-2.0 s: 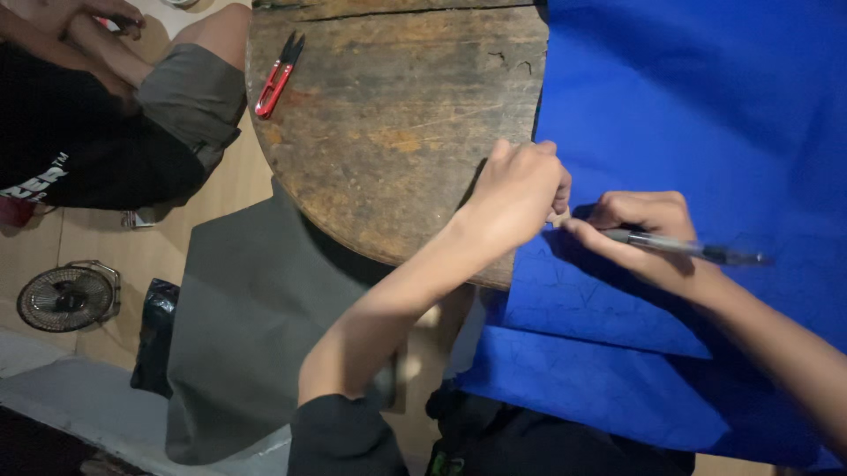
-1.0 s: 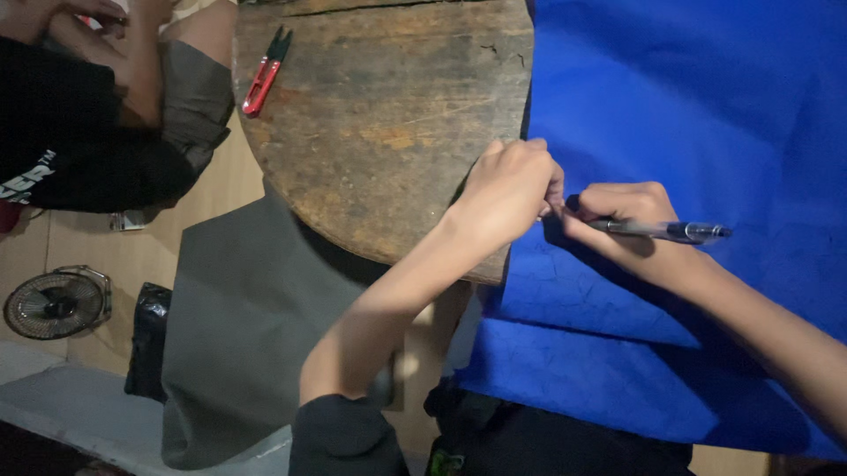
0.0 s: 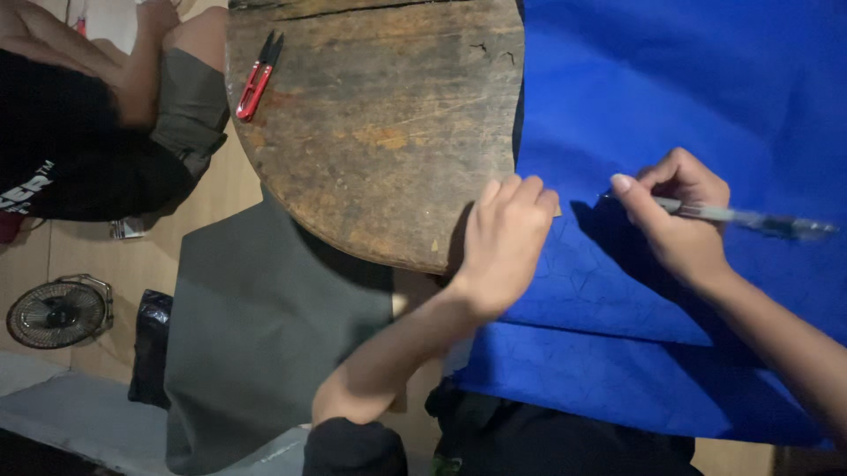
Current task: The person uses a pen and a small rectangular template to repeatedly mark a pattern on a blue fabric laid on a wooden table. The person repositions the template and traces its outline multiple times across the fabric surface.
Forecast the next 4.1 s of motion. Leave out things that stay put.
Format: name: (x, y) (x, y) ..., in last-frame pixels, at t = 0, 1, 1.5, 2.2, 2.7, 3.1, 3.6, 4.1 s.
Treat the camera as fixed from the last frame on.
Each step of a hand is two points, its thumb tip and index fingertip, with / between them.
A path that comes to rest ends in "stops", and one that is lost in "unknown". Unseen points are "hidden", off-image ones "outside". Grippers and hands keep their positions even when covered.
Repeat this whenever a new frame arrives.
clear and black pen: (717, 214) (655, 203) (660, 198) (615, 172) (617, 162) (632, 147) (579, 158) (579, 167)
small cardboard template: (555, 209) (537, 202) (538, 201) (534, 205) (536, 204) (532, 205) hidden hidden
left hand: (541, 207)/(541, 218) (544, 231)/(555, 208) (542, 229)/(557, 207) (550, 239)/(553, 221) (550, 239)/(553, 222) (559, 246)/(549, 219) (563, 244)/(552, 227) (566, 247)/(563, 245)
right hand: (618, 176)/(644, 200) (572, 179)/(600, 208) (575, 192)/(614, 214) (534, 178)/(569, 194) (545, 177)/(584, 185) (552, 165)/(598, 170) (519, 181)/(549, 194) (516, 187)/(537, 201)

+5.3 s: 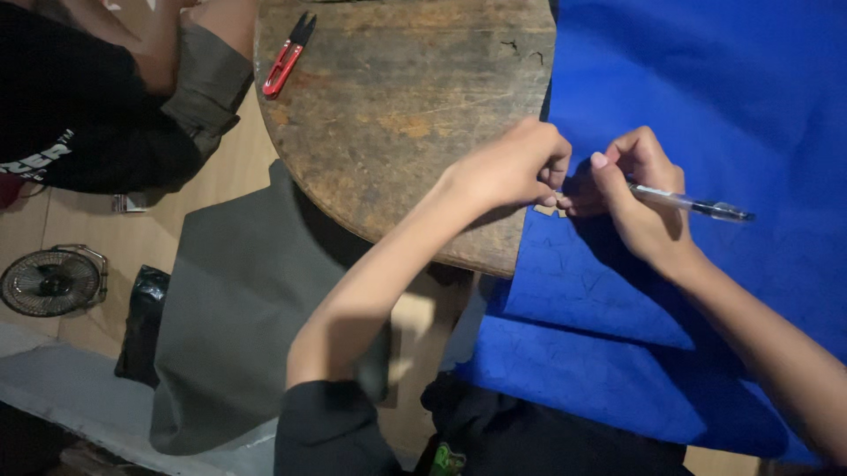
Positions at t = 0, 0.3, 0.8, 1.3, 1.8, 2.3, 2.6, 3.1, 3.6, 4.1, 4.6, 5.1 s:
clear and black pen: (675, 200) (641, 216) (623, 213) (622, 214) (644, 217) (639, 226) (639, 224) (639, 231) (643, 230) (763, 180) (751, 246) (748, 249)
small cardboard template: (551, 208) (546, 205) (539, 204) (541, 206) (543, 207) (543, 207) (543, 206) (543, 208) (545, 209) (561, 205) (607, 220) (598, 215)
left hand: (554, 206)/(551, 190) (549, 202)/(548, 191) (541, 195)/(544, 183) (548, 197)/(546, 179) (551, 205)/(548, 191) (551, 201)/(549, 191) (548, 203)/(546, 193) (553, 192)/(553, 189) (554, 178)/(554, 188) (520, 187)/(548, 192) (670, 288)/(652, 245) (636, 278)/(612, 221)
right hand: (583, 159)/(591, 170) (554, 202)/(590, 225) (539, 208)/(580, 222) (540, 208)/(579, 223) (563, 202)/(601, 226) (559, 206)/(596, 232) (562, 195)/(603, 228) (564, 198)/(593, 234) (563, 210)/(601, 234) (695, 123)/(694, 156) (681, 188)/(645, 214) (679, 190)/(643, 215)

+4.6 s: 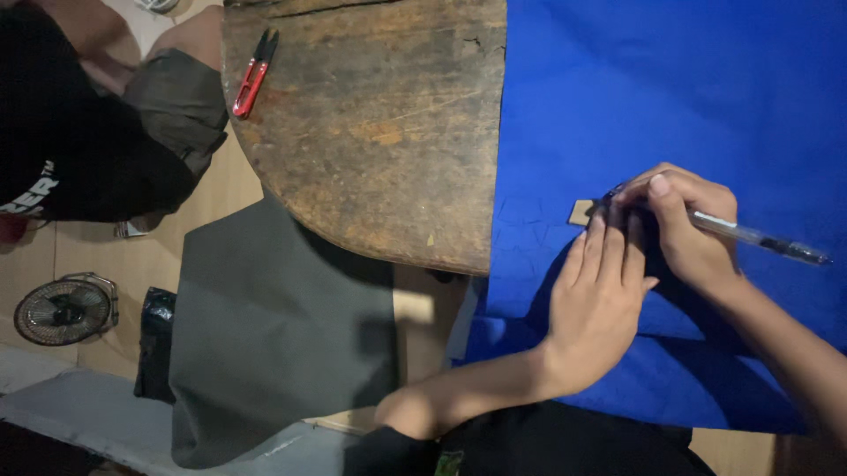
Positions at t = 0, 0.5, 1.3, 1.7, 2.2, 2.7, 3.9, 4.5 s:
clear and black pen: (731, 230) (727, 234) (678, 246) (674, 245) (736, 234) (700, 254) (682, 254) (690, 246)
small cardboard template: (586, 213) (578, 208) (564, 211) (564, 210) (575, 211) (573, 207) stops
left hand: (655, 276)/(633, 235) (622, 269)/(591, 214) (620, 281)/(592, 226) (612, 267)/(591, 221) (545, 248)/(574, 209) (546, 259)/(577, 213) (599, 264)/(590, 222) (545, 250)/(556, 203)
right hand: (655, 176)/(624, 203) (653, 178)/(621, 204) (601, 215)/(587, 217) (598, 215)/(583, 212) (674, 199)/(623, 211) (614, 210)/(597, 224) (611, 213)/(589, 213) (609, 206)/(593, 211)

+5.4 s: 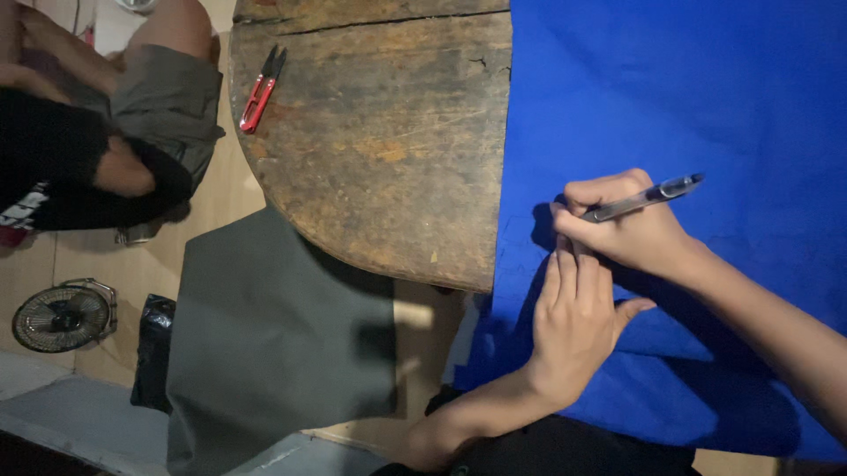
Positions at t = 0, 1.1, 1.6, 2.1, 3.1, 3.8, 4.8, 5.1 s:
clear and black pen: (635, 201) (627, 183) (644, 165) (645, 189) (683, 228) (690, 226) (708, 239) (676, 244)
left hand: (653, 302)/(591, 243) (648, 296)/(589, 253) (648, 289)/(592, 247) (644, 288)/(593, 251) (575, 226)/(568, 217) (577, 227)/(581, 224) (569, 221)/(578, 167) (584, 218)/(576, 179)
right hand: (554, 209)/(599, 226) (557, 199)/(579, 215) (565, 195)/(597, 201) (559, 203)/(594, 216) (608, 194)/(629, 221) (605, 200)/(644, 229) (613, 218)/(660, 247) (588, 228)/(637, 249)

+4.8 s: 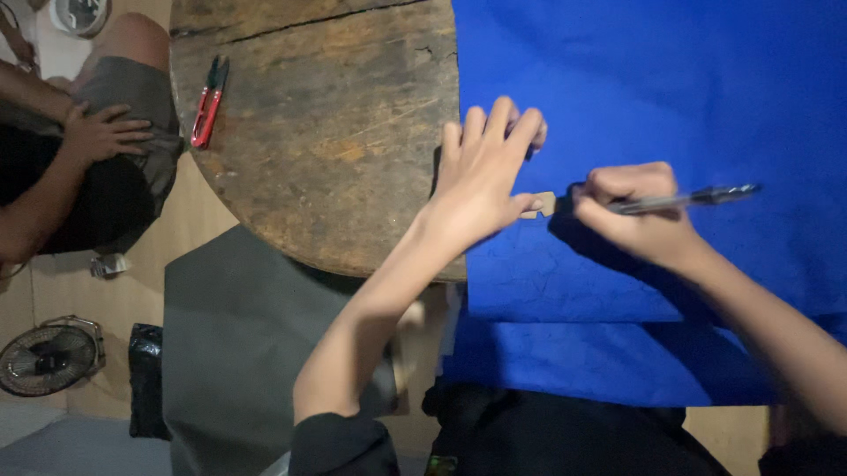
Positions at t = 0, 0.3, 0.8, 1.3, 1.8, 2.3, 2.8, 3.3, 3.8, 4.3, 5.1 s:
clear and black pen: (664, 202) (635, 211) (643, 208) (635, 214) (625, 227) (658, 184) (629, 209) (635, 205) (639, 203) (642, 198) (612, 213)
left hand: (533, 201)/(533, 146) (548, 196)/(535, 157) (531, 186)/(546, 192) (536, 204)/(537, 200) (539, 207)/(536, 201) (543, 192)/(548, 184) (547, 186)/(551, 177) (543, 184)/(550, 182) (544, 182)/(549, 180) (548, 185)/(551, 182) (543, 181)/(549, 175)
right hand: (573, 193)/(620, 216) (550, 206)/(599, 221) (561, 204)/(591, 220) (550, 199)/(586, 223) (541, 209)/(580, 232) (567, 169)/(603, 196) (548, 197)/(563, 211) (553, 186)/(575, 205) (558, 185)/(588, 209) (564, 181)/(594, 209) (529, 196)/(554, 215)

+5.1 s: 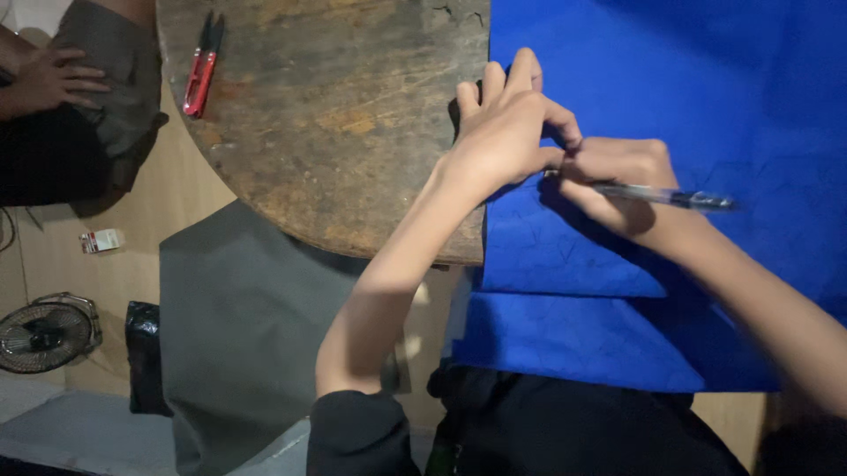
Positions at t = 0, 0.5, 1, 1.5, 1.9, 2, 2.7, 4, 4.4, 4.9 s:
clear and black pen: (648, 194) (702, 200) (677, 192) (704, 200) (710, 200) (711, 200) (719, 202) (681, 137) (662, 146) (684, 113)
small cardboard template: (551, 172) (562, 172) (584, 151) (599, 173) (601, 175) (601, 175) (600, 175) hidden hidden hidden
left hand: (570, 158)/(577, 151) (560, 164)/(560, 168) (545, 221)/(538, 135) (645, 276)/(626, 219) (646, 253)/(618, 196) (647, 250)/(615, 193) (654, 241)/(622, 187) (680, 231)/(628, 236) (660, 235)/(626, 241) (682, 224)/(627, 209)
right hand: (556, 174)/(583, 195) (640, 146)/(623, 176) (603, 170)/(610, 155) (616, 199)/(616, 176) (624, 197)/(620, 175) (624, 196)/(620, 173) (632, 193)/(622, 175) (598, 144)/(614, 169) (583, 157)/(619, 174) (585, 133)/(632, 154)

